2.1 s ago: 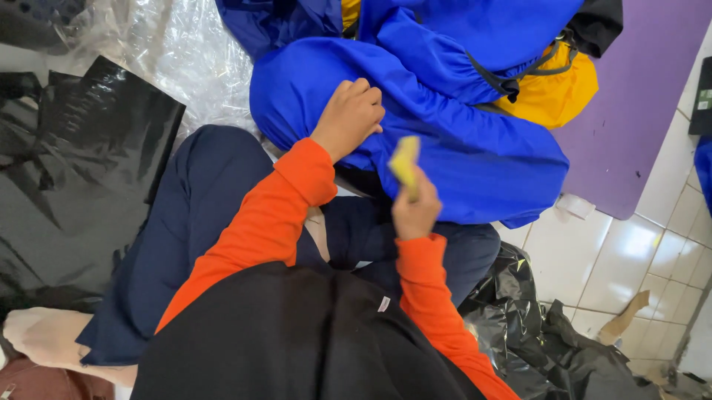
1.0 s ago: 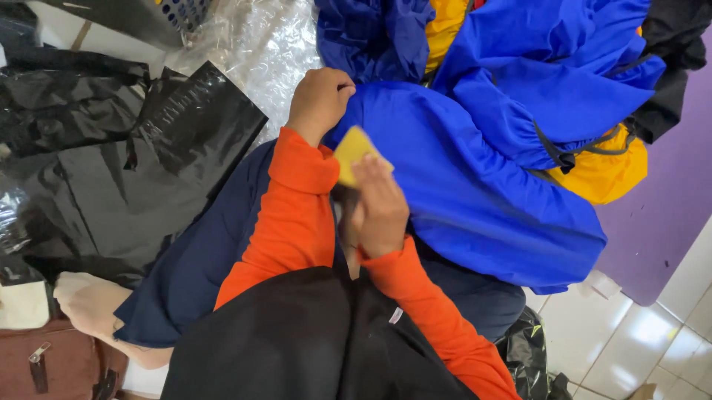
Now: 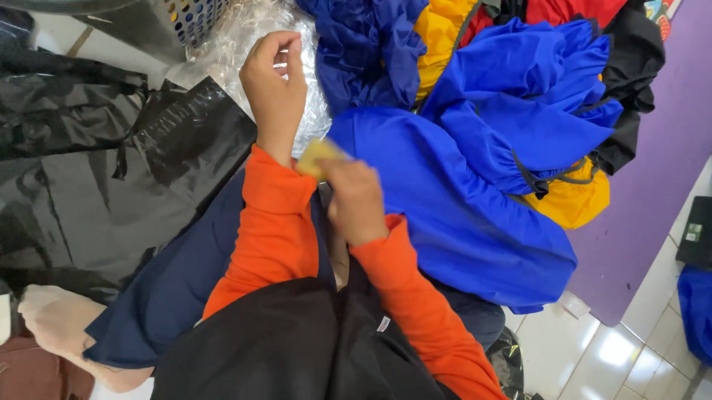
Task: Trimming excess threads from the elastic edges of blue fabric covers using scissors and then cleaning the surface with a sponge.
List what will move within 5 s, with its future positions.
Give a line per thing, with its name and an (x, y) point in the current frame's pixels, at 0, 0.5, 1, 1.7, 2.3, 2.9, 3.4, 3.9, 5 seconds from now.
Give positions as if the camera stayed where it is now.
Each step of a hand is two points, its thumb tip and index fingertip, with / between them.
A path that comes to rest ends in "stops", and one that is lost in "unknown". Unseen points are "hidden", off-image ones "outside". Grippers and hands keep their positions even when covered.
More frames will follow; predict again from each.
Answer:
yellow sponge: (320, 159) (361, 212) (382, 262) (373, 248) stops
blue fabric cover with black elastic edge: (445, 206) (453, 209) (463, 233) (469, 228) (481, 239) (482, 236) (493, 241) (455, 226) (542, 265)
left hand: (292, 46)/(302, 40) (342, 88)/(324, 123) (371, 117)/(351, 132) (333, 89)/(319, 105) (372, 102)/(365, 119) (507, 229)/(509, 216) (462, 233)/(480, 211) (464, 223)/(462, 219) (545, 229)/(542, 230)
right hand: (339, 193)/(316, 164) (391, 239)/(374, 220) (400, 288)/(400, 269) (408, 196)/(426, 166) (405, 186)/(409, 168) (432, 191)/(421, 186) (519, 236)/(518, 231) (564, 289)/(553, 288) (638, 327)/(636, 338)

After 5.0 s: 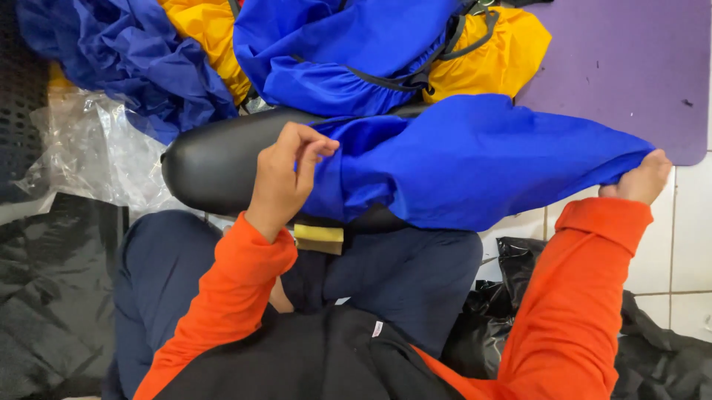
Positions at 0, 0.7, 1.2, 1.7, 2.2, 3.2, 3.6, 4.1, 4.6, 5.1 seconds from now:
yellow sponge: (318, 238) (318, 238) (318, 238) (318, 238) (318, 238) (318, 238) (318, 238) (318, 238) (318, 238) (332, 256)
blue fabric cover with black elastic edge: (462, 161) (443, 131) (349, 154) (349, 162) (301, 157) (319, 149) (330, 142) (331, 148) (330, 156) (337, 158)
left hand: (317, 142)/(322, 144) (235, 171)/(249, 156) (203, 140)/(201, 141) (184, 183)/(191, 166) (86, 207)/(130, 166) (147, 207)/(159, 198) (357, 182)/(358, 147) (376, 188)/(374, 149) (353, 177)/(350, 139) (354, 190)/(339, 134)
right hand: (650, 158)/(653, 173) outside (513, 159)/(519, 157) (522, 133)/(576, 104) (497, 155)/(499, 142) (526, 194)/(530, 196) (406, 185)/(406, 159) (504, 166)/(519, 185) (338, 248)/(343, 235) (345, 253)/(345, 251)

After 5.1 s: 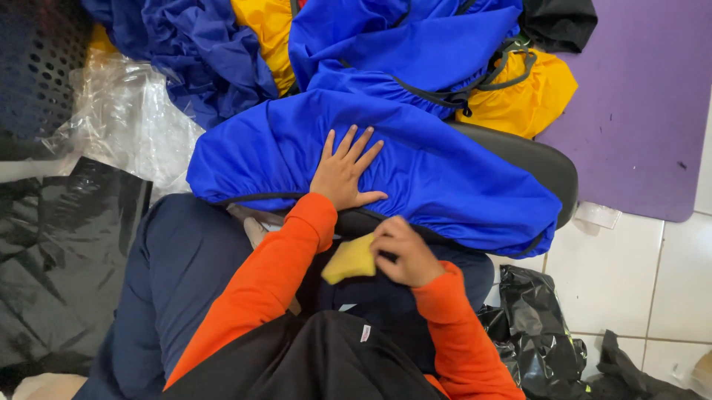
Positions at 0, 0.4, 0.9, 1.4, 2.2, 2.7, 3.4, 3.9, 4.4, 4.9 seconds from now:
yellow sponge: (352, 259) (402, 164) (455, 154) (432, 170) (575, 219) (539, 235) (563, 272) (562, 275) (516, 232) (406, 144)
blue fabric cover with black elastic edge: (376, 164) (371, 159) (376, 157) (374, 155) (374, 164) (363, 160) (395, 171) (381, 174) (388, 178) (368, 174)
left hand: (387, 198)/(383, 142) (389, 197)/(389, 139) (394, 200)/(391, 138) (393, 199)/(391, 138) (432, 192)/(450, 164) (530, 187)/(533, 189) (534, 160)/(550, 161) (507, 241)/(530, 205) (379, 193)/(388, 154) (306, 179)/(284, 140)
right hand: (372, 258)/(374, 256) (398, 166)/(416, 131) (429, 160)/(470, 136) (403, 179)/(429, 142) (556, 223)/(592, 226) (517, 216)/(534, 213) (562, 247)/(534, 214) (589, 270)/(605, 272) (530, 236)/(548, 219) (425, 140)/(438, 125)

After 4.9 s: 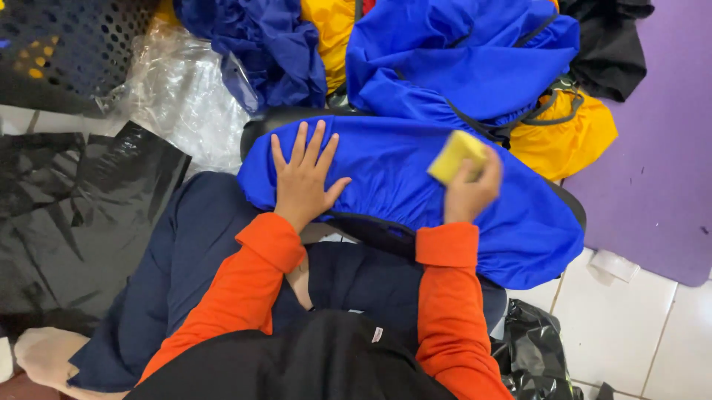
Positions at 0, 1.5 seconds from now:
yellow sponge: (459, 160) (411, 168)
left hand: (348, 177)/(337, 136) (358, 185)/(356, 148)
right hand: (470, 160)/(487, 147) (412, 176)/(408, 161)

